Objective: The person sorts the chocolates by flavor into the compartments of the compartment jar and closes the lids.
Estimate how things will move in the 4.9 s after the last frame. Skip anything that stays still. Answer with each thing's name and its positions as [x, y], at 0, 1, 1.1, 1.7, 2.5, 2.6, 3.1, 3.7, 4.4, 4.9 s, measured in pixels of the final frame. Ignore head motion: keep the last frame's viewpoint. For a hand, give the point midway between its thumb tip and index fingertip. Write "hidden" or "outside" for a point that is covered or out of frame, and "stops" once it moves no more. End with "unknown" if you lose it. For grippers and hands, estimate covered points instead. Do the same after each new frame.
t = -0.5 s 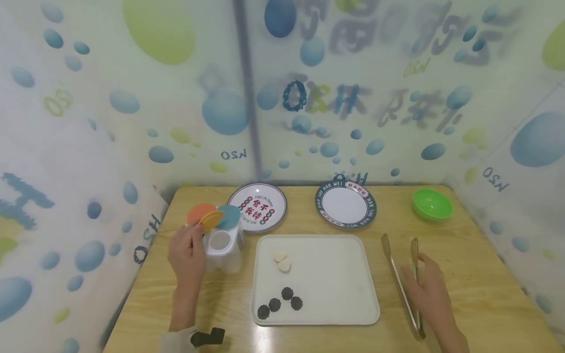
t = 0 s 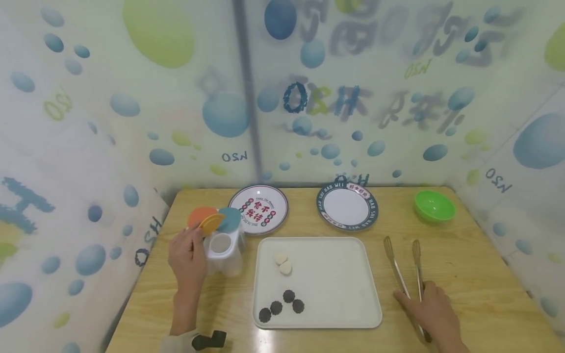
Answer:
metal tongs: [409, 287] [358, 267] [347, 270] [308, 282] [302, 269] [295, 265] [256, 254] [245, 253] [262, 257] [280, 265]
white chocolate: [286, 268] [286, 268] [286, 268] [284, 266] [280, 253] [272, 248] [230, 236] hidden hidden hidden
right hand: [406, 290] [362, 284] [352, 288] [316, 301] [308, 285] [303, 280] [268, 270] [259, 270] [271, 270] [290, 275]

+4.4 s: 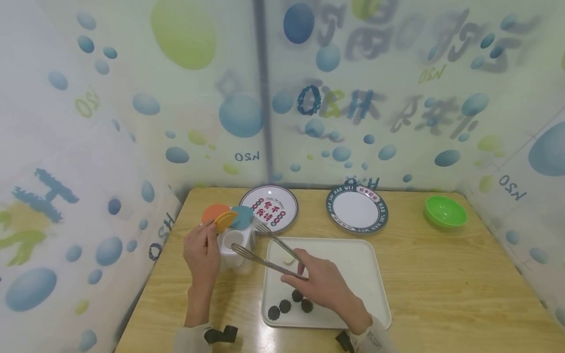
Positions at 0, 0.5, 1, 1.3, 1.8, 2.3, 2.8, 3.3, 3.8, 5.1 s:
metal tongs: [275, 255] [291, 264] [308, 269] [310, 271] [311, 272] [305, 265] [292, 255] [268, 250] [260, 254] [312, 260]
white chocolate: [289, 259] [289, 259] [289, 259] [289, 259] [290, 256] [284, 250] [269, 237] [239, 233] hidden hidden
right hand: [282, 268] [300, 275] [315, 282] [315, 284] [315, 282] [312, 276] [299, 268] [278, 266] [269, 267] [317, 273]

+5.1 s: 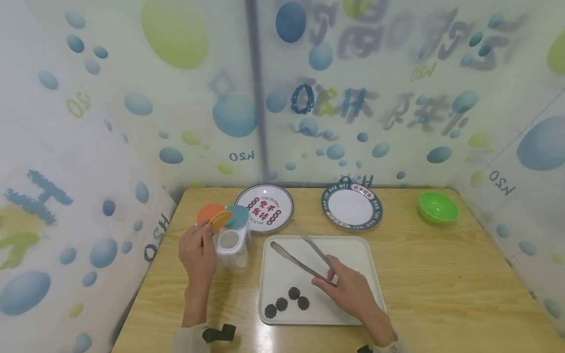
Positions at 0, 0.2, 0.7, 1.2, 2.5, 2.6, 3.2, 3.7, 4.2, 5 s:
metal tongs: [307, 258] [323, 255] [366, 254] [404, 264] [414, 279] [420, 288] stops
right hand: [313, 271] [326, 271] [368, 268] [405, 277] [408, 272] [397, 269] [310, 257] [232, 221] [223, 223] [227, 217]

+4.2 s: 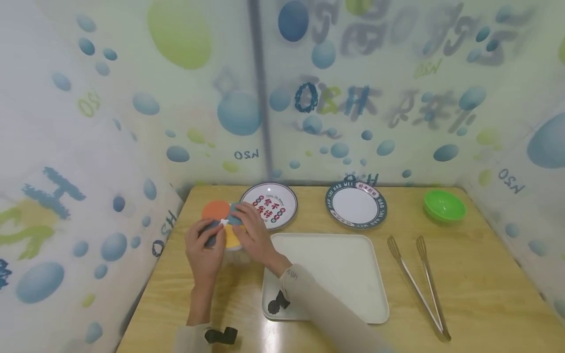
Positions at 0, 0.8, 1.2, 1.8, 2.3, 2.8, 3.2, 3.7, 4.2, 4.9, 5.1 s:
left hand: [217, 229] [211, 232] [214, 237] [189, 218] [193, 236] [211, 233] [222, 237] [224, 239] [218, 232] [207, 226] [207, 227]
right hand: [227, 219] [231, 214] [240, 208] [240, 220] [239, 204] [228, 234] [230, 233] [231, 232] [230, 226] stops

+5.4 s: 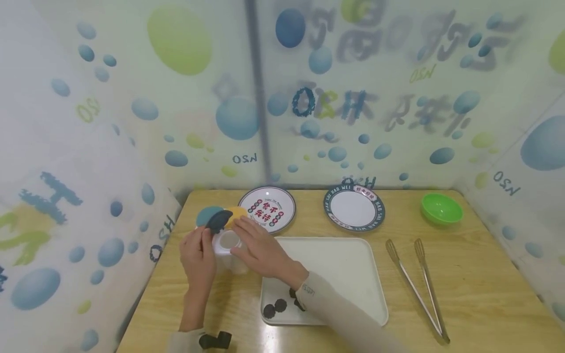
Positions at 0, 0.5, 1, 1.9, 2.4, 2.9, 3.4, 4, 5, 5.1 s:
metal tongs: [420, 289] [420, 289] [420, 289] [420, 289] [418, 273] [375, 274] [342, 305] [336, 308] [298, 253] [287, 248]
round dark chocolate: hidden [305, 304] [305, 304] [305, 304] [305, 304] [305, 304] [305, 304] [303, 305] [265, 242] [256, 238]
right hand: [228, 237] [270, 245] [336, 244] [419, 289] [420, 290] [382, 291] [353, 318] [349, 323] [309, 266] [300, 261]

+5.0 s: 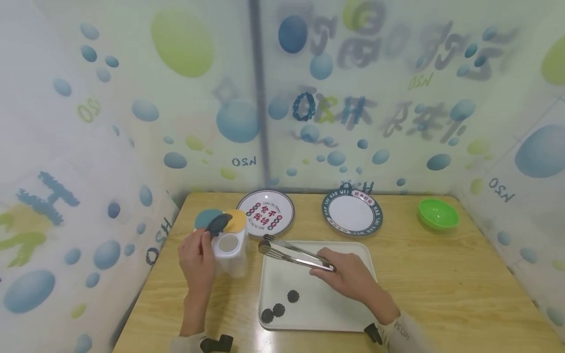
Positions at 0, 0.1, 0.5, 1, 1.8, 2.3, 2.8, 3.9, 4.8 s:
metal tongs: [298, 256] [288, 251] [262, 246] [259, 247] [297, 261] [320, 276] [324, 297] [326, 281] [305, 261]
round dark chocolate: [265, 245] [255, 241] [230, 239] hidden hidden hidden hidden hidden hidden
round dark chocolate: [293, 296] [293, 296] [293, 296] [293, 296] [293, 296] [293, 296] [293, 296] [295, 273] [277, 272]
right hand: [308, 269] [300, 264] [277, 258] [274, 260] [308, 275] [328, 293] [334, 308] [334, 297] [316, 276]

